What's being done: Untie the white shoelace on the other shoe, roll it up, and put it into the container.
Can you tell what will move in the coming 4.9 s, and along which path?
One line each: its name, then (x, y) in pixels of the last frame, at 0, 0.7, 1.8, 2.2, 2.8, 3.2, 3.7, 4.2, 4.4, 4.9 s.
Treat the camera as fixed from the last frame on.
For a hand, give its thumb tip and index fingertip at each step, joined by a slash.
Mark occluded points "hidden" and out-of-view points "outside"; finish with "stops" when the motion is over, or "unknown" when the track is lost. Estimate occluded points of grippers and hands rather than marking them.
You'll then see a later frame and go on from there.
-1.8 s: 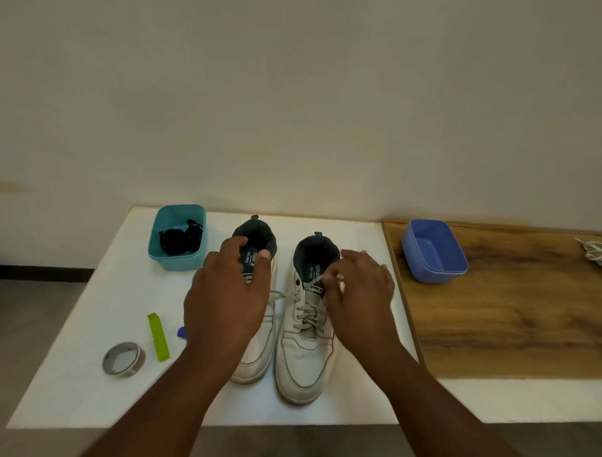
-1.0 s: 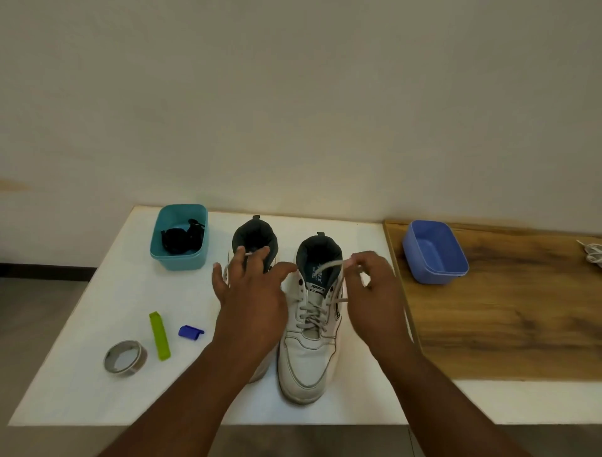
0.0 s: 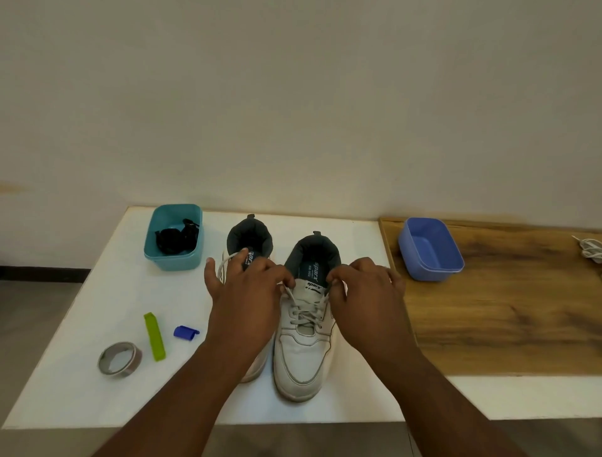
white shoelace: (307, 311) (303, 309) (330, 297) (347, 302) (313, 315) (313, 313) (312, 313) (292, 306) (294, 309) (311, 318)
left hand: (278, 287)/(290, 281) (272, 289)/(294, 276) (293, 285)/(301, 279) (314, 301)/(312, 298) (285, 280)/(287, 278) (294, 280)/(298, 282) (302, 280)/(303, 282) (194, 240)/(208, 239) (209, 233)/(211, 237) (300, 268)/(301, 259)
right hand: (338, 277)/(330, 275) (322, 288)/(318, 270) (383, 246)/(369, 256) (439, 262)/(414, 263) (338, 284)/(320, 278) (340, 282)/(322, 281) (342, 281)/(323, 280) (316, 283)/(321, 281) (322, 285)/(323, 276) (348, 279)/(327, 272)

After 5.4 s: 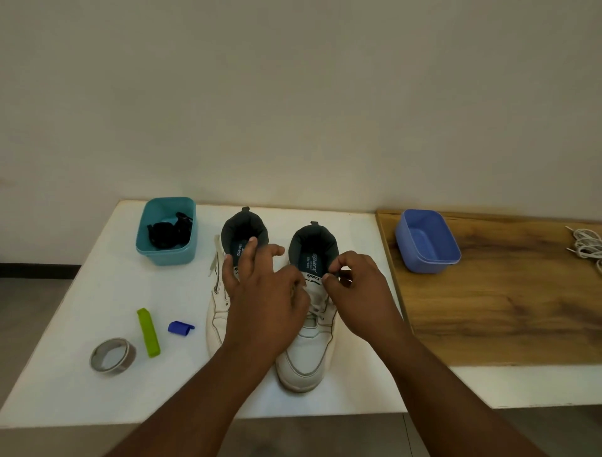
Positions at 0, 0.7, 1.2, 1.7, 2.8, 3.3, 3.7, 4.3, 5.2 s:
white shoelace: (315, 308) (318, 305) (312, 308) (308, 309) (283, 298) (292, 302) (303, 311) (293, 304) (339, 308)
left hand: (299, 287)/(301, 282) (317, 296)/(313, 290) (302, 288)/(304, 277) (296, 275)/(297, 276) (194, 238)/(199, 230) (251, 266)/(254, 219) (285, 278)/(293, 269) (268, 286)/(293, 268) (284, 275)/(299, 267)
right hand: (326, 275)/(329, 271) (327, 275)/(326, 268) (326, 276)/(326, 268) (325, 276)/(325, 267) (327, 274)/(316, 263) (306, 291)/(301, 289) (327, 279)/(323, 272) (305, 292)/(299, 285) (396, 246)/(387, 246)

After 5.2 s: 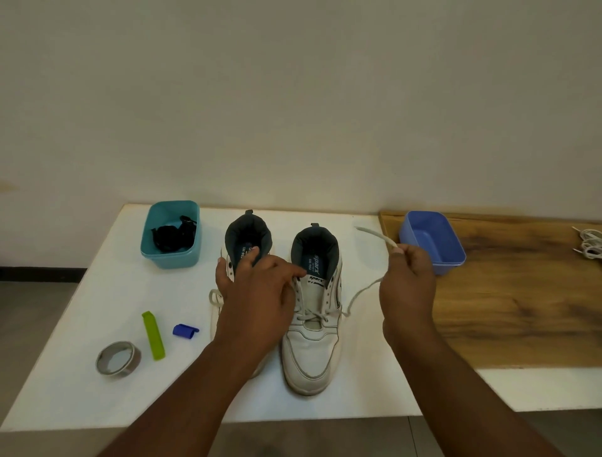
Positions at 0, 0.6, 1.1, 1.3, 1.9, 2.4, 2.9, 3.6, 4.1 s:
white shoelace: (343, 311) (311, 317) (300, 313) (305, 315) (325, 293) (332, 290) (308, 311) (360, 284) (329, 307)
left hand: (288, 277)/(303, 269) (285, 288)/(302, 280) (276, 290)/(301, 277) (270, 291)/(298, 273) (266, 292)/(297, 275) (267, 287)/(297, 271) (274, 285)/(301, 269) (323, 295)/(318, 288) (311, 295)/(308, 297)
right hand: (400, 248)/(391, 248) (332, 282)/(317, 274) (304, 301)/(302, 295) (325, 283)/(322, 283) (365, 265)/(361, 250) (370, 261)/(367, 253) (320, 288)/(310, 277) (445, 230)/(416, 251) (342, 279)/(329, 249)

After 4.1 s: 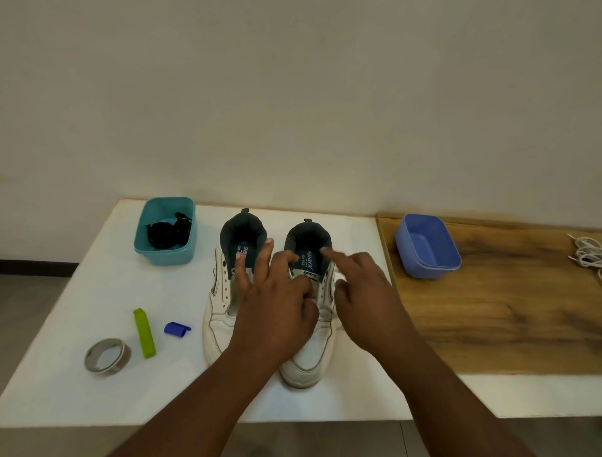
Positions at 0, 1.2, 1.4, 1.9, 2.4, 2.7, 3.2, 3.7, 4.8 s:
white shoelace: (325, 309) (300, 291) (321, 306) (280, 303) (283, 307) (290, 310) (293, 312) stops
white sneaker: (314, 310) (304, 309) (308, 308) (302, 308) (299, 308) (299, 308) (300, 309) (302, 309) (305, 308)
left hand: (307, 296)/(304, 298) (243, 246)/(246, 240) (302, 288)/(308, 271) (212, 233)/(220, 234) (246, 246)/(231, 229) (291, 269)/(272, 273) (285, 276)/(281, 285) (288, 275)/(284, 284) (290, 275)/(287, 283)
right hand: (339, 281)/(326, 250) (343, 282)/(324, 268) (341, 281)/(322, 266) (332, 278)/(323, 263) (298, 302)/(295, 299) (296, 301)/(293, 301) (297, 306)/(295, 296) (308, 297)/(299, 285) (302, 302)/(297, 299)

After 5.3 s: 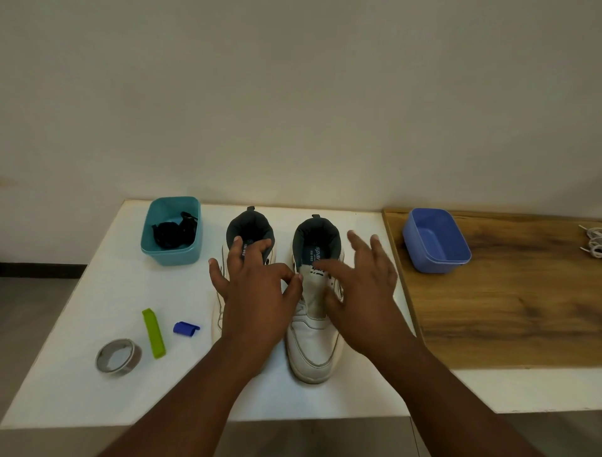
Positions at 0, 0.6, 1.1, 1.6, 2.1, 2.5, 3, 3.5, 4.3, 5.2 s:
white shoelace: (315, 306) (329, 289) (328, 284) (320, 299) (321, 268) (331, 278) (287, 307) (326, 317) (337, 301) (346, 314)
left hand: (298, 271)/(294, 279) (297, 273)/(293, 280) (297, 272)/(293, 279) (296, 273)/(293, 279) (312, 273)/(297, 246) (275, 237)/(295, 239) (197, 212)/(207, 198) (311, 301)/(331, 277) (299, 286)/(313, 254) (298, 287)/(315, 256)
right hand: (325, 287)/(313, 266) (347, 258)/(348, 237) (348, 255)/(344, 253) (321, 284)/(313, 255) (328, 256)/(325, 253) (354, 241)/(344, 223) (330, 296)/(333, 298) (336, 312)/(332, 305) (366, 257)/(362, 265) (350, 271)/(346, 267)

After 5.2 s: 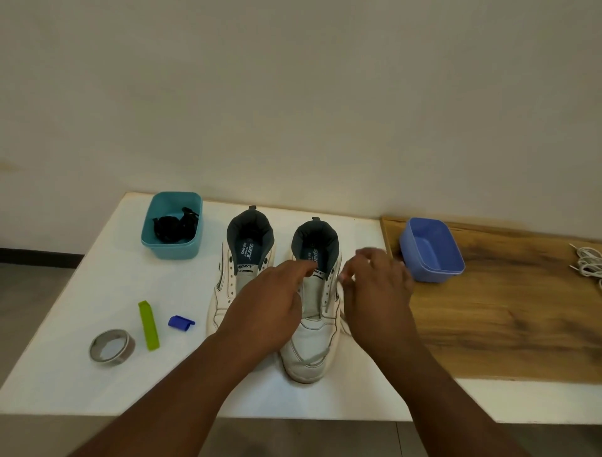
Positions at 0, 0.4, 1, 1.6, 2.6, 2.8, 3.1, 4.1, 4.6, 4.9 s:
white shoelace: (341, 316) (359, 282) (361, 294) (317, 264) hidden hidden hidden hidden hidden hidden
white sneaker: (311, 306) (329, 315) stops
left hand: (295, 287)/(315, 258) (344, 298)/(357, 287) (332, 294)/(337, 311) (271, 256)/(319, 293) unknown
right hand: (347, 274)/(343, 270) (402, 239)/(398, 234) (417, 232)/(419, 219) (335, 273)/(323, 289) unknown

